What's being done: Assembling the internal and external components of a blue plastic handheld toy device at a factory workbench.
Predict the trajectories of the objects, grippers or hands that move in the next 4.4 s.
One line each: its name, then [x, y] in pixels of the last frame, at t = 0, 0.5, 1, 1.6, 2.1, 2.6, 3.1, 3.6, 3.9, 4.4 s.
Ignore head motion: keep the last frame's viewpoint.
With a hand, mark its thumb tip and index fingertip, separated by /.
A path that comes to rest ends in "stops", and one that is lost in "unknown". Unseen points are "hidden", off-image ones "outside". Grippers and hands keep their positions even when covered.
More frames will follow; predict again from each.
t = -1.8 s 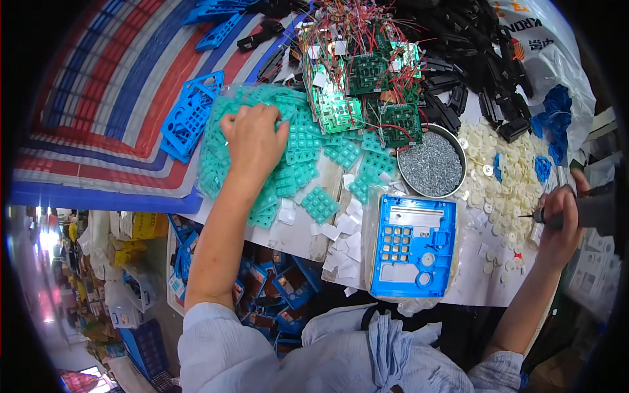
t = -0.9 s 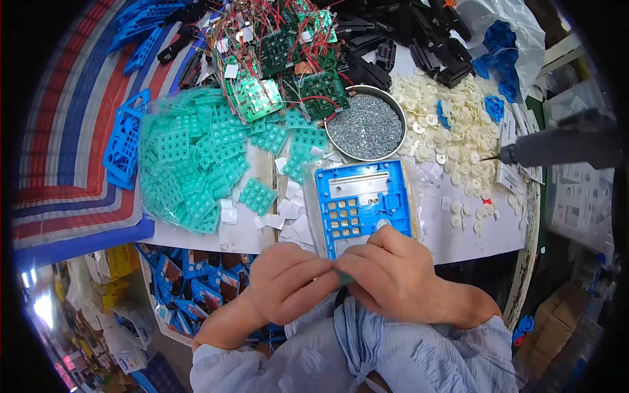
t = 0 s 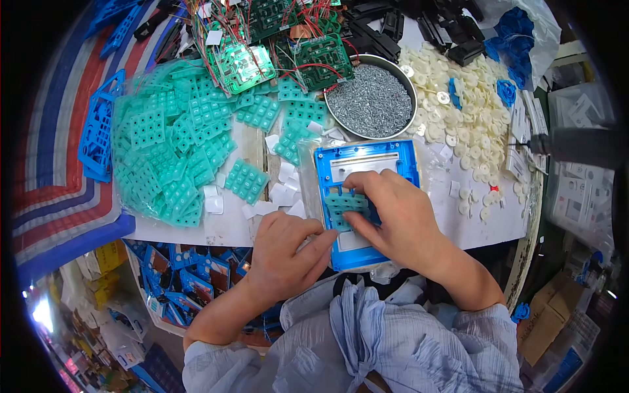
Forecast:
green rubber keypad: [347, 210] [346, 205] [357, 220] stops
brown and green circuit board with wires: [272, 17] [272, 17] [272, 17] [273, 9] outside [323, 175] [322, 187] [257, 208] [287, 251] [256, 219]
left hand: [322, 248]/[335, 235] [322, 249]/[337, 233] [303, 116]/[293, 104] [289, 23]/[249, 16] [271, 1]/outside [293, 187]/[283, 155] [256, 201]/[263, 149] [223, 212]/[229, 173] [257, 254]/[257, 223] [222, 218]/[233, 193]
right hand: [354, 215]/[352, 184] [357, 277]/[341, 214] [354, 276]/[343, 217] [368, 214]/[366, 198] [354, 132]/[338, 114] [327, 198]/[293, 176] [342, 160]/[310, 178] [397, 241]/[360, 238] [369, 237]/[346, 217] [404, 206]/[385, 192]

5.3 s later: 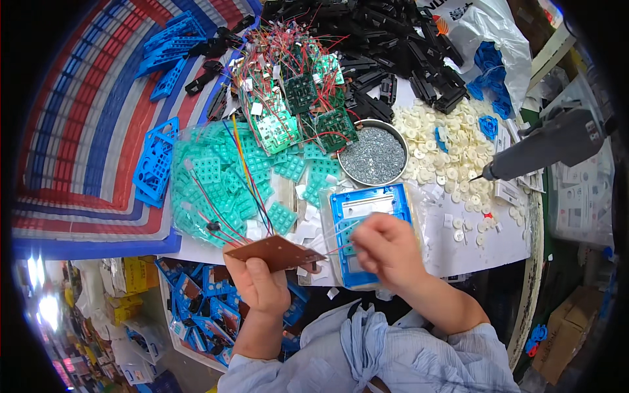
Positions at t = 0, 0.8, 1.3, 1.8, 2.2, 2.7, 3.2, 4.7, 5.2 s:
grey electric screwdriver: [546, 146] [546, 146] [546, 146] [546, 146] [546, 146] [546, 146] [546, 146] [503, 181] [492, 184]
brown and green circuit board with wires: [275, 253] [361, 295] [366, 237] [359, 235] stops
left hand: [256, 259]/[255, 235] [353, 313]/[352, 281] [362, 321]/[369, 280] [352, 298]/[345, 256] [360, 296]/[355, 252] [353, 295]/[355, 256] [379, 156]/[378, 149] [342, 283]/[337, 278] [341, 270]/[352, 263]
right hand: [354, 239]/[353, 245] [382, 297]/[377, 280] [372, 230]/[375, 221] [367, 227]/[371, 210] [369, 280]/[366, 236] [376, 296]/[375, 254] [370, 293]/[370, 252] [512, 196]/[492, 137] [507, 201]/[486, 148]

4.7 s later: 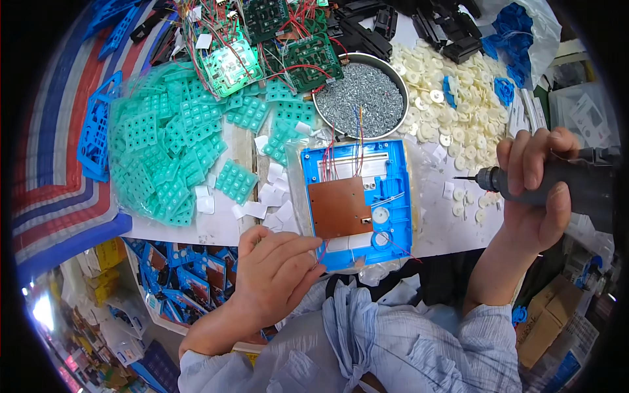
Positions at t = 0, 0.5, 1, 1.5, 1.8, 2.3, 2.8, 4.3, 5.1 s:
grey electric screwdriver: [560, 186] [548, 186] [542, 190] [539, 206] [526, 194] [488, 203] [503, 230] [429, 219] [490, 291]
left hand: [319, 266]/[312, 264] [317, 249]/[330, 241] [322, 248]/[333, 237] [319, 244]/[332, 231] [322, 246]/[334, 232] [323, 251]/[333, 236] [335, 245]/[340, 237] [305, 222]/[295, 223] [346, 240]/[338, 226]
right hand: [563, 207]/[549, 118] [555, 211]/[545, 131] [546, 224]/[535, 137] [528, 239]/[517, 151] [476, 210]/[469, 141] [380, 217]/[407, 176] [403, 271]/[420, 208] [285, 228]/[323, 197] [381, 324]/[397, 269]

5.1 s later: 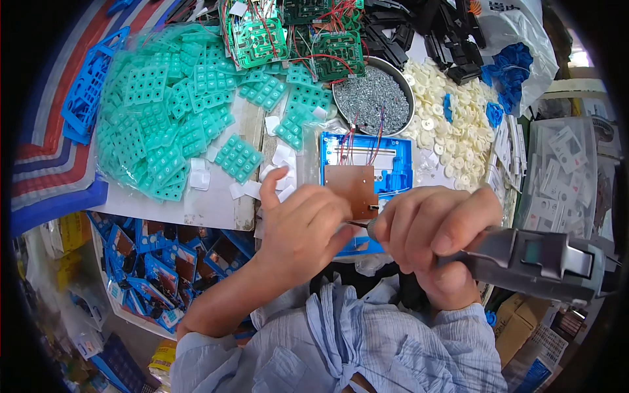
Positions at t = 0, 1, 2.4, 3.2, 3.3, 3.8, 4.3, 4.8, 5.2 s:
grey electric screwdriver: [501, 257] [530, 183] [553, 125] stops
left hand: [346, 229]/[342, 214] [343, 253]/[344, 244] [337, 243]/[336, 255] [339, 248]/[336, 244] [334, 251]/[332, 246] [326, 244]/[329, 244] [326, 246]/[326, 246] [353, 244]/[354, 243] [360, 247]/[365, 241]
right hand: [425, 288]/[442, 233] [528, 199]/[558, 144] [351, 256]/[352, 246] [356, 242]/[356, 238] [355, 240]/[356, 237] [353, 240]/[353, 234] [354, 243]/[354, 237] [369, 249]/[366, 236] [373, 249]/[375, 240]

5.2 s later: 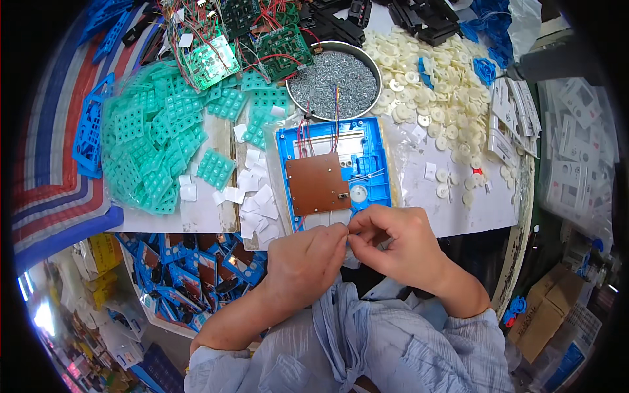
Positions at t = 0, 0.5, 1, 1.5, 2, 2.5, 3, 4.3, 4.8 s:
left hand: [339, 239]/[342, 232] [340, 238]/[342, 230] [339, 236]/[334, 228] [328, 232]/[328, 218] [303, 249]/[310, 238] [298, 248]/[310, 235] [298, 244]/[306, 234] [287, 241]/[277, 220] [274, 214]/[277, 201]
right hand: [353, 240]/[354, 231] [355, 239]/[357, 232] [356, 236]/[356, 232] [357, 233]/[354, 225] [344, 255]/[331, 228] [337, 250]/[325, 221] [337, 253]/[327, 220] [344, 250]/[312, 217] [343, 245]/[307, 215]

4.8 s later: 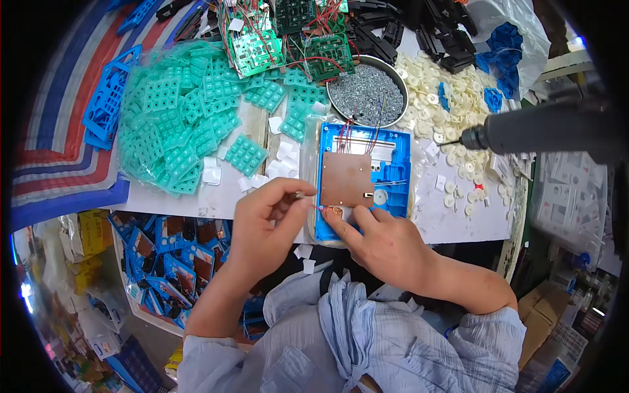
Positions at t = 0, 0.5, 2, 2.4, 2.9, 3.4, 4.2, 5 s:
left hand: [306, 204]/[310, 192] [334, 195]/[339, 183] [339, 248]/[342, 241] [342, 247]/[347, 239] [355, 256]/[377, 238] [359, 254]/[381, 239] [365, 254]/[385, 237] [341, 139]/[336, 132]
right hand: [360, 243]/[333, 210] [363, 245]/[344, 210] [387, 254]/[385, 247] [382, 246]/[380, 239] [390, 241]/[390, 234] [396, 238]/[397, 232] [398, 234]/[400, 229] [350, 201]/[350, 189]

